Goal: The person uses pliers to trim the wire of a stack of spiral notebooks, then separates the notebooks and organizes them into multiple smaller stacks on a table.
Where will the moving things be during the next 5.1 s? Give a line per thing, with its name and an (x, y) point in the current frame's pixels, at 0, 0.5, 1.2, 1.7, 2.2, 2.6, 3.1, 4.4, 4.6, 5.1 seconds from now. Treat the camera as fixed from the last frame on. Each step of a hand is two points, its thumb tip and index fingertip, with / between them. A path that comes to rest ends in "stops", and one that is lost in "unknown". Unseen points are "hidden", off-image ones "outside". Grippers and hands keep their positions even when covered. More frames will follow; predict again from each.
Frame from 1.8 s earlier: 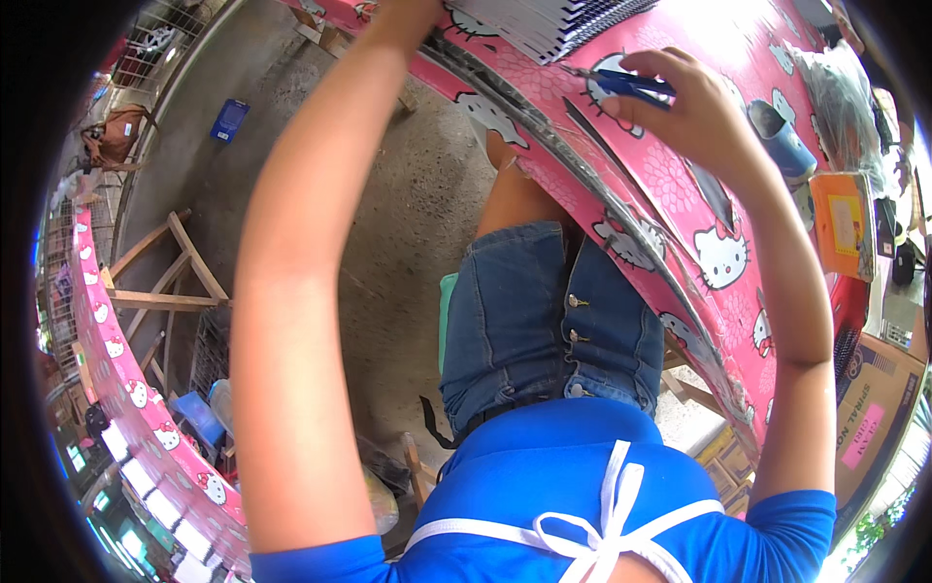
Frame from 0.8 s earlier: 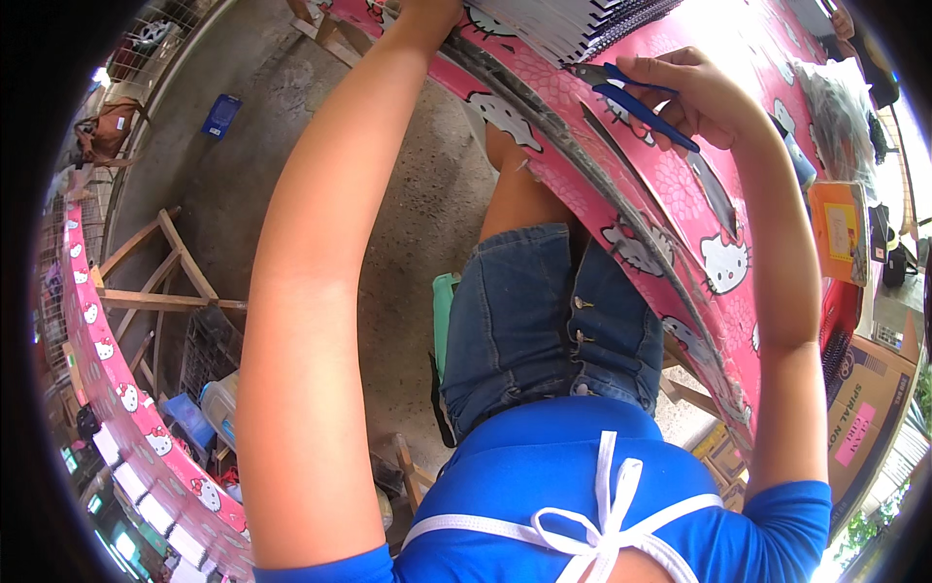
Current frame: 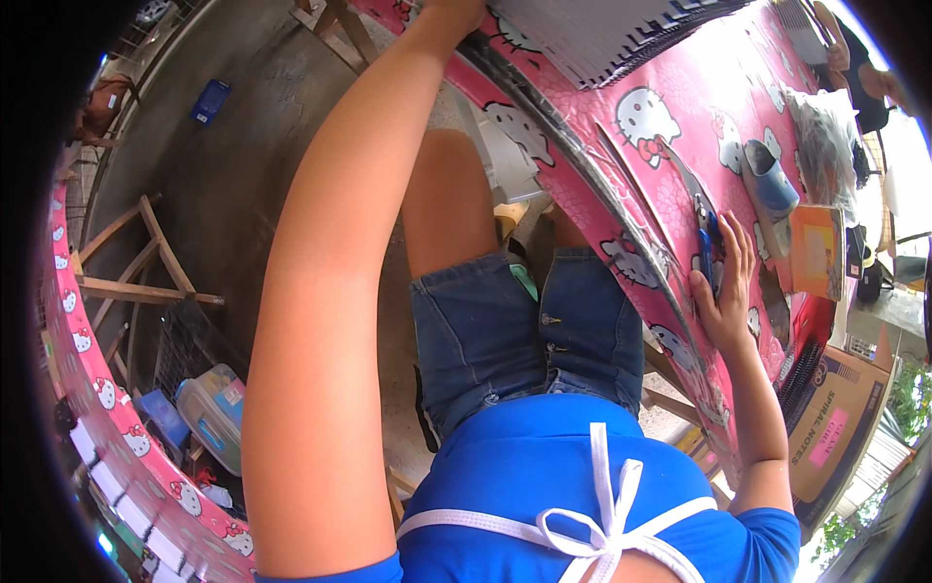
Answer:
left hand: outside outside outside outside outside outside (398, 2)/outside (706, 184)/(708, 173) (724, 211)/(726, 199) (695, 147)/(696, 136)
right hand: (692, 271)/(726, 220) (691, 276)/(724, 219) (678, 280)/(722, 225) (694, 320)/(739, 288) (683, 331)/(726, 300) (703, 294)/(759, 301) (711, 301)/(742, 331) (707, 290)/(737, 315) unknown

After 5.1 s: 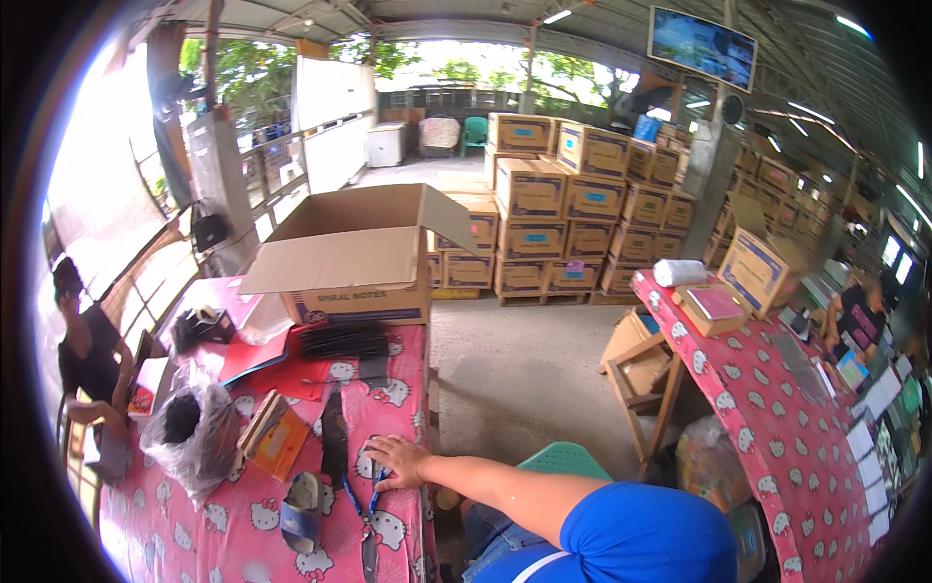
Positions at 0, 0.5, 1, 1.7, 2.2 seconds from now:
left hand: (306, 551)/(294, 549) outside outside unknown

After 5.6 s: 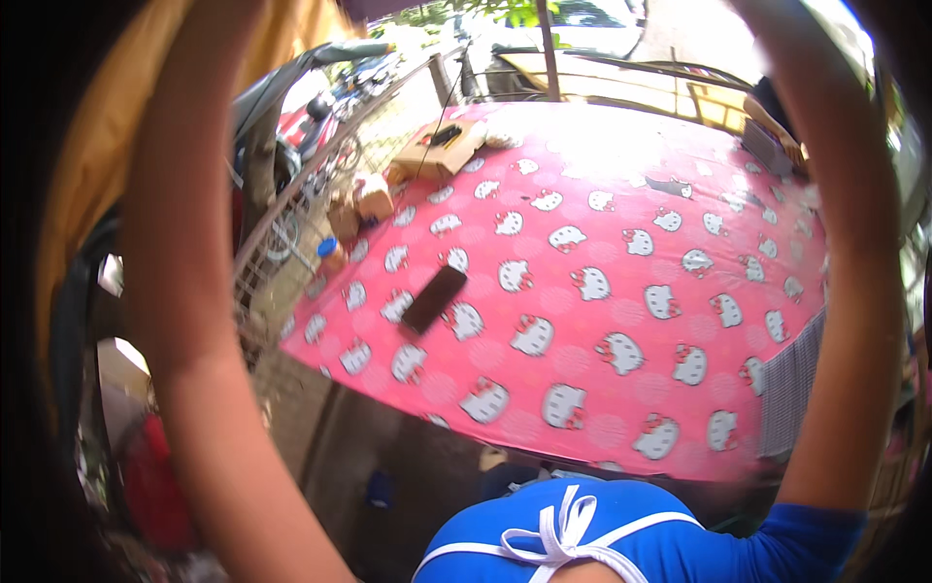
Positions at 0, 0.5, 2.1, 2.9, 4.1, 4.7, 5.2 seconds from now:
notebook stack with pink, green and blue cover: hidden (532, 153) (554, 137) stops
notebook stack with orange Glam Girl cover: (884, 364) (884, 364) (884, 364) (880, 364) (886, 362) (903, 333) (758, 121)
left hand: outside (507, 134)/(520, 147) (645, 125)/(659, 116) (913, 336)/(886, 362) (909, 331)/(886, 350) (896, 310)/(900, 305) (728, 86)/(729, 94)
right hand: outside (560, 131)/(549, 139) unknown

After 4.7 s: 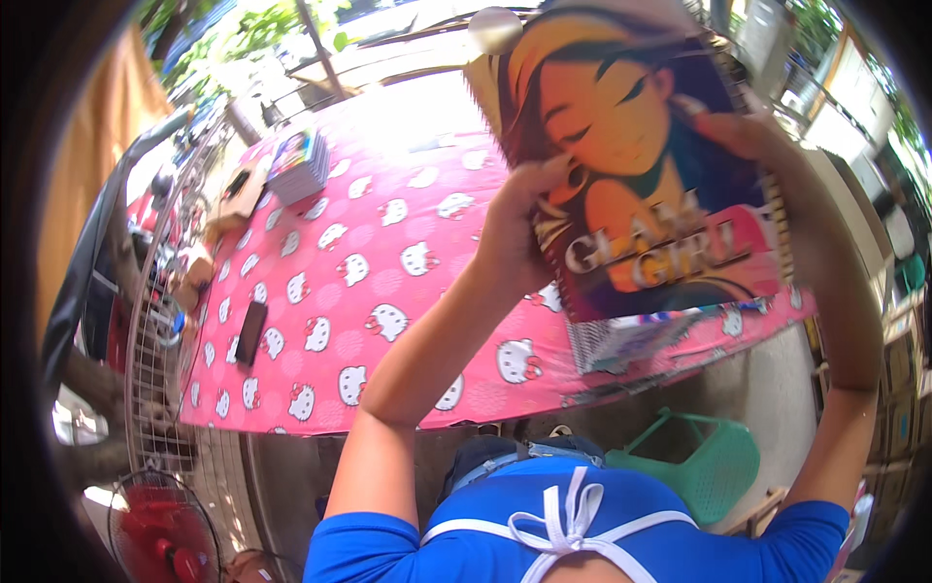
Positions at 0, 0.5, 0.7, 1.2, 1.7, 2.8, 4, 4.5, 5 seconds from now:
notebook stack with orange Glam Girl cover: (633, 168) (416, 62) (412, 101) (416, 127) stops
notebook stack with dark blue Glam Girl cover: (633, 329) (633, 329) (633, 329) (633, 329) (633, 329) (626, 269) (626, 262) (649, 253) (685, 249)
single dark blue Glam Girl notebook: hidden hidden hidden hidden (641, 252) (628, 250) (623, 240) (650, 236) (687, 241)
left hand: (545, 151)/(577, 138) (381, 48)/(390, 52) (388, 84)/(399, 87) (374, 105)/(387, 113) (516, 188)/(528, 209) (602, 248)/(616, 271) (612, 235)/(615, 250) (638, 229)/(643, 245) (665, 226)/(665, 235)
right hand: (714, 93)/(679, 97) (438, 30)/(432, 37) (432, 74)/(425, 82) (438, 97)/(449, 110) (755, 256)/(726, 302) (692, 237)/(649, 267) (693, 218)/(644, 251) (688, 211)/(660, 229) (722, 250)/(701, 248)

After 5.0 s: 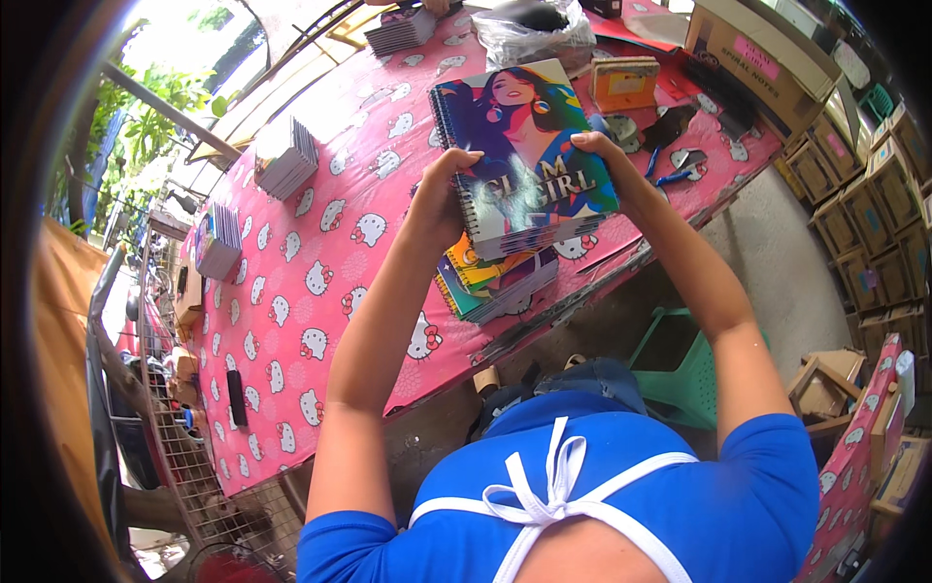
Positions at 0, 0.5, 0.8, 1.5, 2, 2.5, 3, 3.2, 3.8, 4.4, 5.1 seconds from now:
notebook stack with dark blue Glam Girl cover: (524, 156) (520, 16) (407, 9) (456, 107) (465, 87) (387, 177) (350, 195) (406, 179) (451, 163) (496, 182) (492, 170)
single dark blue Glam Girl notebook: (524, 146) (517, 8) (404, 6) (445, 93) (455, 72) (473, 86) (438, 114) (485, 121) hidden hidden hidden
left hand: (471, 148)/(484, 154) outside (325, 5)/(351, 2) (381, 86)/(406, 91) (372, 86)/(401, 82) (338, 239)/(354, 202) (320, 258)/(337, 234) (342, 235)/(369, 224) (435, 231)/(405, 177) (453, 278)/(454, 242) (465, 265)/(399, 172)
right hand: (578, 135)/(559, 144) outside outside (500, 55)/(495, 67) outside/(498, 33) (440, 39)/(432, 52) (429, 64)/(416, 77) (441, 95)/(432, 107) (526, 191)/(490, 122) (570, 205)/(533, 172) (418, 228)/(339, 125)

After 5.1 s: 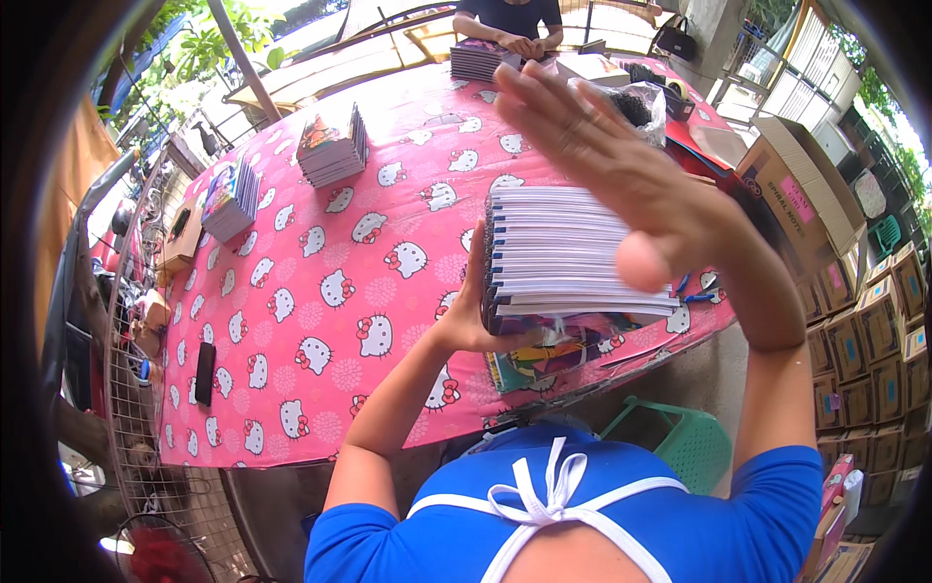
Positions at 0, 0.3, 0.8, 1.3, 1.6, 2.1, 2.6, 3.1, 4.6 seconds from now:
notebook stack with dark blue Glam Girl cover: (575, 262) (570, 254) (586, 265) (578, 264) (555, 203) (387, 75) (389, 118) (378, 119) (400, 122)
notebook stack with purple and yellow Glam Girl cover: (539, 359) (539, 359) (539, 359) (539, 359) (539, 359) (539, 359) (539, 359) (539, 359) (538, 303)
left hand: (524, 344)/(483, 228) (517, 346)/(485, 233) (516, 340)/(487, 242) (517, 353)/(490, 249) (520, 305)/(479, 209) (395, 74)/(404, 81) (394, 105)/(397, 113) (290, 145)/(299, 154) (485, 306)/(497, 307)
right hand: (560, 332)/(490, 177) (550, 382)/(471, 175) (612, 363)/(648, 248) (588, 356)/(579, 311) (593, 307)/(584, 252) (445, 69)/(441, 77) (424, 104)/(422, 110) (409, 103)/(408, 111) (567, 264)/(543, 290)

